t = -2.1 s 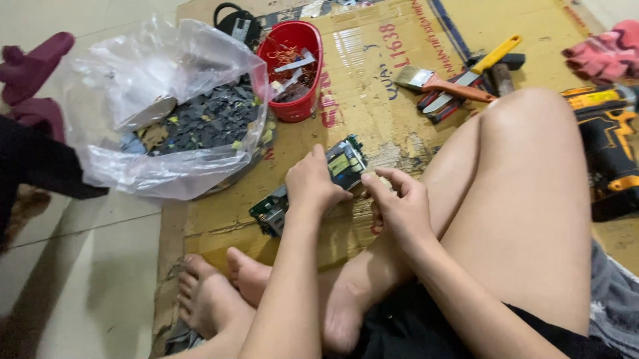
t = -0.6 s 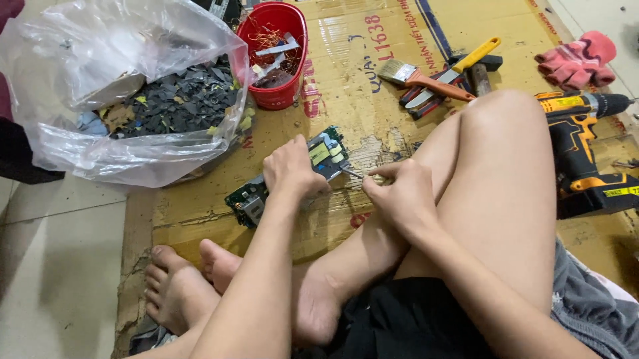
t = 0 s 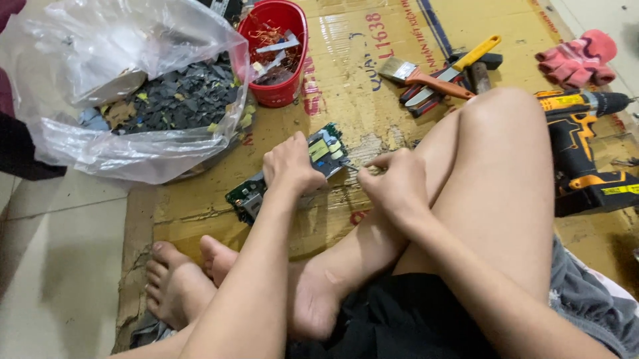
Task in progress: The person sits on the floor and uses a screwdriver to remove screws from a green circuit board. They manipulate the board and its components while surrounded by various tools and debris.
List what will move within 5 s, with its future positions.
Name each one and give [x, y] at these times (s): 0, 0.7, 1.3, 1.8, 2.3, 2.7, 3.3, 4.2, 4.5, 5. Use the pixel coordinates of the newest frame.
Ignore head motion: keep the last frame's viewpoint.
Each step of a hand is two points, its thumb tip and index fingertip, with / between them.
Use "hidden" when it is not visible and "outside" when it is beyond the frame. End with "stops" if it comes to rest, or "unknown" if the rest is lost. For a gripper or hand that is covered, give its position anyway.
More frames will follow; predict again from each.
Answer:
flathead screwdriver with beige wrapped handle: [369, 171] [352, 180] [355, 182] [356, 188] [361, 178] [370, 187] [367, 182] [374, 172] [359, 176] [354, 171]
left hand: [312, 181]/[300, 151] [313, 183]/[294, 151] [313, 188]/[294, 156] [314, 192]/[298, 160] [313, 192]/[299, 158] [322, 191]/[301, 155] [321, 189]/[305, 153] [324, 190]/[302, 153] [324, 188]/[302, 153] [323, 183]/[300, 153]
right hand: [361, 171]/[367, 168] [348, 181]/[354, 176] [356, 183]/[357, 180] [355, 196]/[358, 190] [359, 186]/[361, 182] [366, 190]/[369, 184] [367, 187]/[366, 184] [372, 171]/[374, 171] [365, 185]/[373, 190] [356, 185]/[361, 187]

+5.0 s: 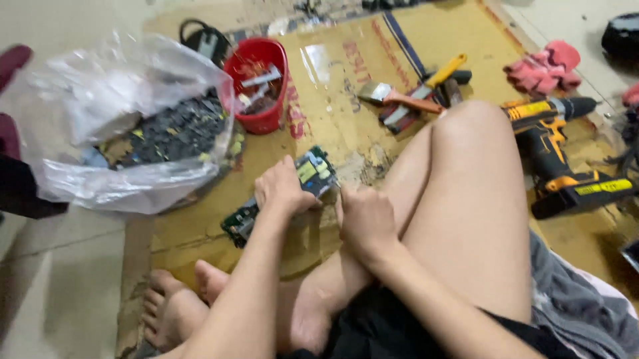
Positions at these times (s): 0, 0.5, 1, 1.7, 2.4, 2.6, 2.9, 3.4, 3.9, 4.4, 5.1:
flathead screwdriver with beige wrapped handle: [339, 187] [344, 191] [341, 186] [336, 186] [335, 187] [333, 186] [358, 165] [358, 163] [357, 163] [355, 165] [355, 168]
left hand: [311, 200]/[289, 172] [326, 190]/[279, 147] [322, 181]/[288, 151] [325, 173]/[327, 165] [325, 166]/[326, 163] [324, 164]/[325, 163] [322, 165]/[323, 164] [329, 173]/[326, 167] [327, 171]/[324, 167] [322, 167]/[320, 167] [229, 100]/[227, 109]
right hand: [342, 201]/[347, 203] [342, 196]/[349, 195] [345, 194]/[347, 193] [336, 194]/[341, 190] [334, 196]/[338, 191] [332, 197]/[336, 191] [356, 169]/[360, 161] [355, 168]/[362, 158] [354, 170]/[361, 159] [352, 170]/[359, 159] [351, 175]/[358, 164]

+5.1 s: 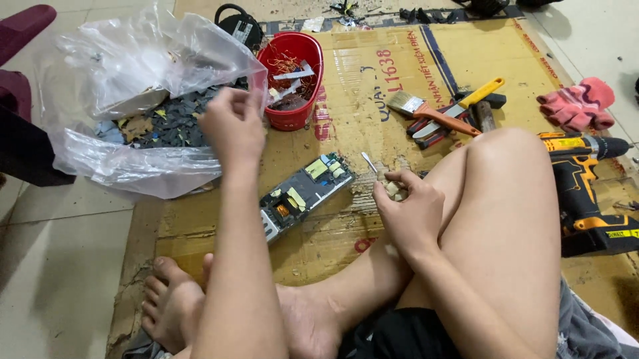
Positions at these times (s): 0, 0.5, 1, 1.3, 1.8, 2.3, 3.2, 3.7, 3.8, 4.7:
flathead screwdriver with beige wrapped handle: [383, 179] [381, 180] [381, 177] [382, 178] [377, 185] [371, 212] [348, 222] [341, 214] [337, 208] [324, 205]
left hand: [260, 91]/[256, 101] [321, 113]/[312, 135] [358, 193]/[315, 156] [348, 187]/[308, 160] [340, 199]/[302, 168] [334, 217]/[301, 166] [332, 223]/[311, 183] [317, 214]/[302, 173] [312, 212]/[298, 171] [305, 189]/[273, 153]
right hand: [379, 187]/[387, 175] [376, 187]/[384, 175] [377, 185]/[385, 173] [377, 184]/[385, 173] [370, 192]/[376, 176] [370, 236]/[365, 206] [351, 222]/[347, 223] [342, 215]/[337, 214] [337, 208]/[336, 207] [319, 215]/[322, 193]

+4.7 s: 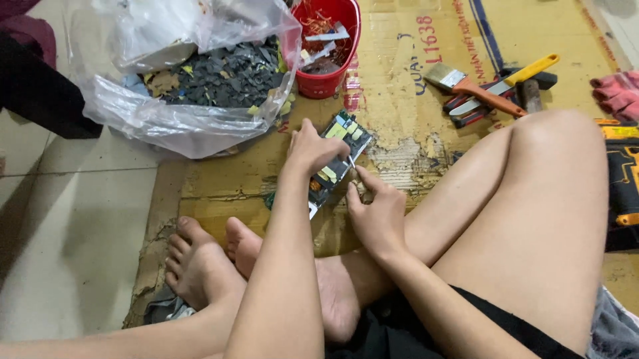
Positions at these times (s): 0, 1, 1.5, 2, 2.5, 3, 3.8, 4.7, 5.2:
flathead screwdriver with beige wrapped handle: [357, 177] [362, 185] [363, 191] [363, 188] [364, 183] [363, 182] [360, 173] [359, 176] [372, 168]
left hand: [338, 160]/[305, 122] [375, 163]/[324, 132] [368, 162]/[326, 131] [342, 140]/[347, 138] [352, 144]/[351, 142] [355, 146]/[352, 136] [303, 98]/[292, 103] [271, 71]/[257, 68] [346, 164]/[315, 143]
right hand: [353, 187]/[356, 165] [352, 191]/[354, 170] [352, 193]/[357, 172] [350, 185]/[358, 167] [344, 186]/[354, 167] [350, 183]/[358, 164] [350, 184]/[358, 163] [348, 187]/[356, 166] [362, 172]/[374, 155]

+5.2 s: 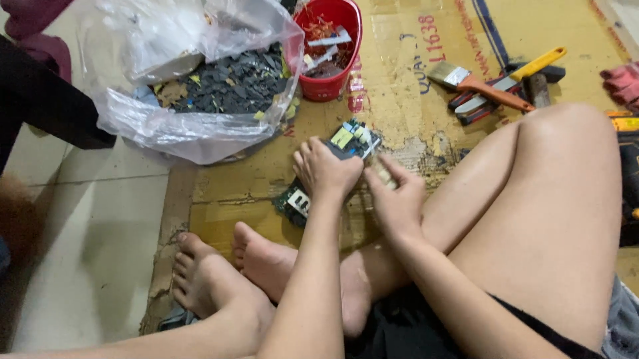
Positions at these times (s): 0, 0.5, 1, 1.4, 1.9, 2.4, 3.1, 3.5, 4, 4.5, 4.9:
flathead screwdriver with beige wrapped handle: [378, 166] [382, 154] [376, 156] [373, 161] [393, 183] [379, 170] [382, 178] [392, 183] [389, 181] [387, 182] [384, 185]
left hand: [352, 163]/[320, 143] [357, 162]/[319, 142] [358, 167]/[331, 143] [362, 160]/[332, 146] [310, 147]/[314, 156] [310, 148]/[315, 157] [326, 134]/[315, 148] [353, 181]/[328, 153] [360, 196]/[334, 154] [365, 198]/[343, 159] [361, 197]/[342, 160]
right hand: [368, 170]/[380, 153] [373, 161]/[385, 141] [365, 169]/[376, 146] [362, 170]/[369, 150] [388, 195]/[389, 181] [385, 175]/[381, 171] [392, 176]/[385, 190] [402, 179]/[392, 183] [393, 188]/[392, 181] [390, 187]/[386, 185] [382, 184]/[383, 183]

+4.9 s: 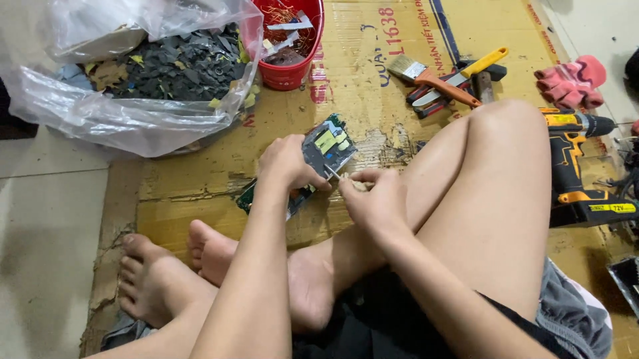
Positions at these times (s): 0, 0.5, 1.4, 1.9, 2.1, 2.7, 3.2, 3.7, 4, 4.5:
flathead screwdriver with beige wrapped handle: [349, 182] [335, 176] [388, 154] [379, 153] [380, 154] [375, 157] [371, 150] [347, 181] [341, 179] [344, 177]
left hand: [328, 195]/[307, 158] [330, 182]/[297, 145] [342, 167]/[350, 159] [357, 177]/[350, 166] [351, 166]/[346, 166] [325, 147]/[287, 139] [314, 177]/[302, 154] [281, 140]/[283, 147] [288, 145]/[289, 153] [289, 147]/[289, 154]
right hand: [348, 181]/[348, 181] [329, 185]/[339, 178] [396, 145]/[394, 153] [386, 151]/[385, 154] [386, 154]/[385, 155] [382, 154]/[381, 156] [377, 149]/[377, 151] [345, 188]/[345, 179] [338, 186]/[338, 179] [349, 184]/[346, 178]

